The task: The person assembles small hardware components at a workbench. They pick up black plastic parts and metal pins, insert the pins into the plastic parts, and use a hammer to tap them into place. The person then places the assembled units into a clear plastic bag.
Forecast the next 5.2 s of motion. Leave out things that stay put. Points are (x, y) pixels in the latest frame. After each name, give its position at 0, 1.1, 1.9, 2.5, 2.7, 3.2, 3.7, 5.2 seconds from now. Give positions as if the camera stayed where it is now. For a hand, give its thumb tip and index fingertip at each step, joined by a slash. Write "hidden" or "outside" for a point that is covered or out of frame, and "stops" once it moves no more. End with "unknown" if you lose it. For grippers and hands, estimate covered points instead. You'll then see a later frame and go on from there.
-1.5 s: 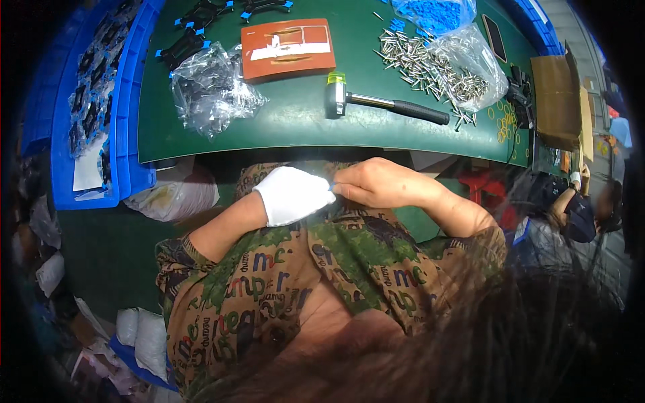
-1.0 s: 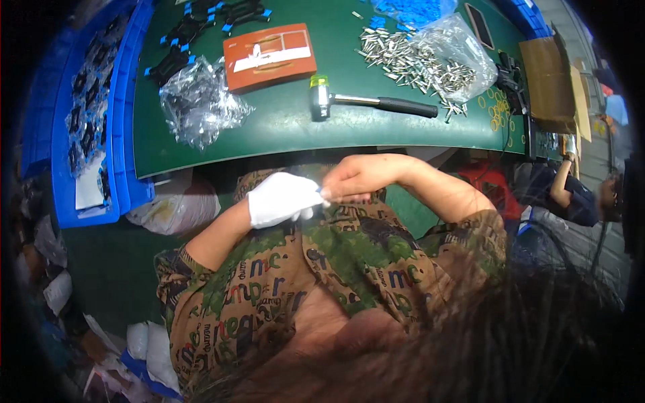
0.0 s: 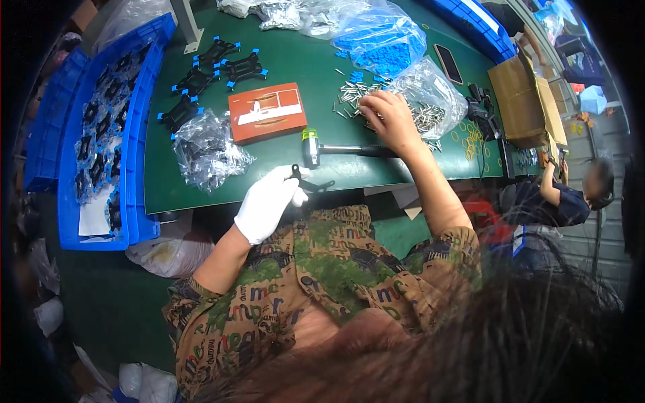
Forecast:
black X-shaped bracket: (300, 188) (301, 206) (303, 231) (305, 211) (306, 214) (307, 214) hidden hidden
small blue plastic cap: hidden hidden hidden hidden hidden (356, 69) (327, 162) (320, 228)
silver metal pin: hidden (294, 195) (303, 187) (308, 182) (307, 185) (308, 186) (314, 206) hidden
left hand: (294, 184)/(305, 174) (305, 195)/(306, 188) (304, 214)/(311, 221) (307, 195)/(310, 202) (305, 196)/(310, 204) (304, 193)/(312, 203) (310, 218)/(309, 220) (319, 240)/(314, 240)
right hand: (364, 110)/(362, 104) (308, 187)/(306, 175) (319, 204)/(307, 196) (369, 76)/(368, 73) (363, 75)/(359, 70) (365, 72)/(357, 64) (332, 164)/(320, 156) (322, 231)/(314, 224)

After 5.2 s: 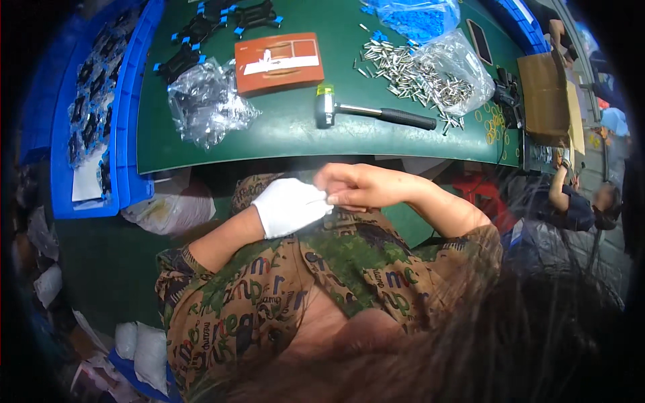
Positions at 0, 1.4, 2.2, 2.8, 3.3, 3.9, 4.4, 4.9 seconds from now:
small blue plastic cap: (328, 195) hidden hidden (331, 204) (333, 206) (338, 205) (370, 127) (373, 131)
right hand: (330, 199)/(321, 190) (344, 194)/(335, 186) (336, 202)/(330, 197) (335, 200)/(335, 203) (339, 208)/(337, 202) (339, 213)/(334, 205) (374, 139)/(372, 130) (340, 200)/(331, 191)

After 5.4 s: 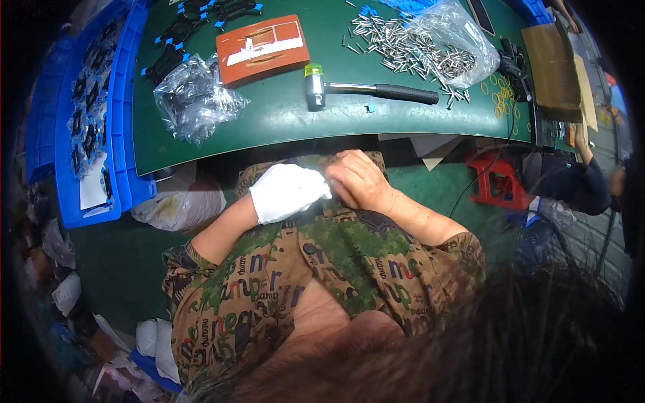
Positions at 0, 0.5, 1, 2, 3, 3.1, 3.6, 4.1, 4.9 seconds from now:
black X-shaped bracket: hidden hidden hidden hidden hidden hidden hidden (266, 183) (309, 157)
small blue plastic cap: (369, 109) (371, 109) (368, 111) (334, 167) (329, 182) (329, 182) (328, 186) (258, 147) (311, 194)
left hand: (320, 194)/(323, 199) (316, 187)/(314, 185) (317, 188)/(313, 185) (321, 192)/(311, 192) (320, 197)/(313, 195) (320, 198)/(313, 197) (325, 199)/(316, 197) (261, 154)/(269, 158) (298, 157)/(305, 125)
right hand: (331, 181)/(329, 173) (378, 116)/(380, 107) (378, 111)/(379, 104) (341, 172)/(345, 169) (337, 187)/(340, 185) (337, 189)/(342, 187) (332, 195)/(346, 197) (356, 71)/(353, 62) (343, 47)/(341, 43)

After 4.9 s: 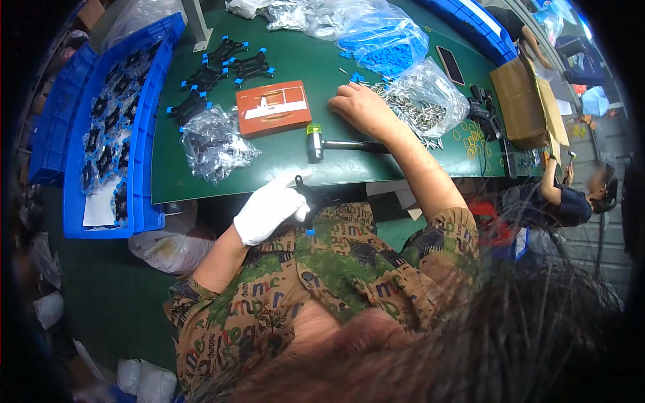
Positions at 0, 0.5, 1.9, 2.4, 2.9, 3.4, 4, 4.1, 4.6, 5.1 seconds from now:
black X-shaped bracket: (308, 201) (298, 199) (306, 223) (307, 231) (307, 228) (309, 222) (308, 221) (307, 223) (308, 221) (305, 232)
small blue plastic cap: (310, 233) (305, 225) (298, 246) (296, 251) (293, 244) (294, 237) (295, 236) (294, 236) (294, 236) (296, 245)
small blue plastic cap: hidden hidden hidden hidden hidden hidden hidden (363, 67) (361, 74) (324, 179)
left hand: (300, 200)/(305, 175) (303, 186)/(305, 183) (308, 207)/(317, 208) (312, 214)/(316, 218) (306, 221)/(312, 217) (305, 210)/(312, 211) (305, 203)/(312, 210) (306, 204)/(312, 211) (305, 206)/(311, 212) (314, 218)/(314, 217)
right hand: (336, 109)/(334, 105) (332, 125)/(329, 122) (323, 196)/(310, 187) (320, 204)/(313, 194) (323, 203)/(312, 192) (369, 74)/(372, 73) (364, 72)/(363, 68) (367, 67)/(372, 66) (362, 80)/(371, 78) (332, 184)/(328, 176)

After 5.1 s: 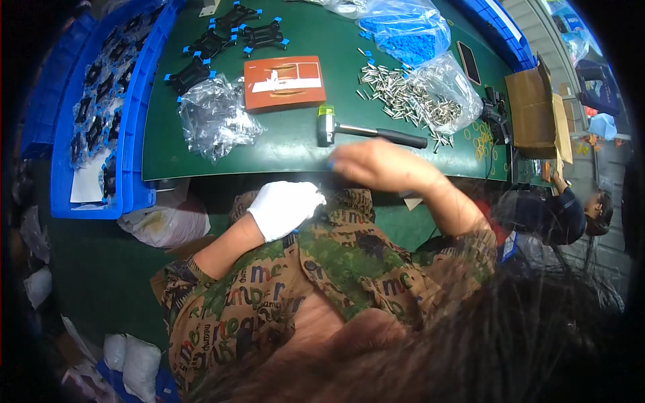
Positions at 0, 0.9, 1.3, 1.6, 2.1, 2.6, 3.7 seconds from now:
black X-shaped bracket: (305, 219) hidden hidden hidden (259, 198) (244, 140) (321, 181)
small blue plastic cap: (295, 232) hidden hidden hidden hidden (263, 167) (351, 181)
small blue plastic cap: (331, 164) (328, 200) (327, 206) (305, 198) (260, 183) (214, 167) (308, 213)
left hand: (317, 204)/(316, 203) (320, 214)/(312, 213) (322, 219)/(313, 221) (321, 216)/(324, 222) (258, 200)/(276, 158) (224, 138)/(237, 110) (314, 149)/(325, 154)
right hand: (340, 171)/(335, 161) (336, 205)/(340, 199) (334, 210)/(342, 205) (326, 212)/(343, 223) (358, 89)/(357, 80) (357, 91)/(358, 92) (335, 137)/(328, 131)

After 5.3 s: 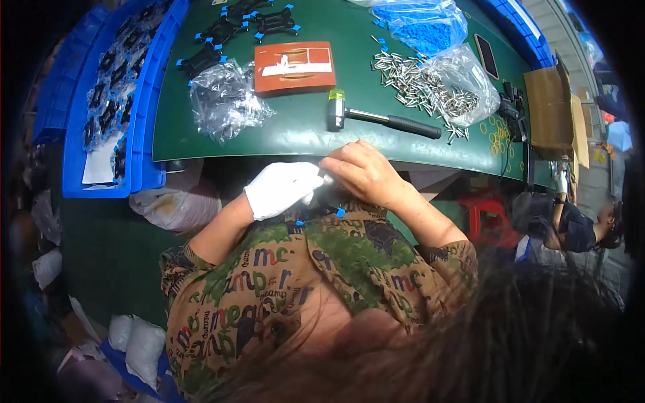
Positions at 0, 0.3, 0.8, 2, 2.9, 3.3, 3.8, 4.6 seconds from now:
black X-shaped bracket: (316, 200) (315, 204) (312, 204) (306, 198) (307, 200) (306, 211) (315, 220) (314, 224)
small blue plastic cap: (341, 213) (340, 216) (335, 213) (329, 207) (329, 210) (327, 216) (333, 227) (333, 230)
small blue plastic cap: hidden hidden hidden hidden (380, 45) (373, 46) (333, 191) (330, 194)
left hand: (316, 181)/(323, 185) (318, 184)/(322, 191) (314, 181)/(317, 188) (310, 174)/(311, 185) (311, 175)/(312, 185) (311, 191)/(311, 198) (325, 203)/(317, 202) (327, 205)/(316, 206)
right hand: (335, 176)/(325, 165) (331, 178)/(325, 167) (329, 176)/(322, 165) (385, 37)/(380, 35) (382, 45)/(395, 46) (374, 53)/(378, 47) (342, 197)/(338, 190) (339, 197)/(340, 193)

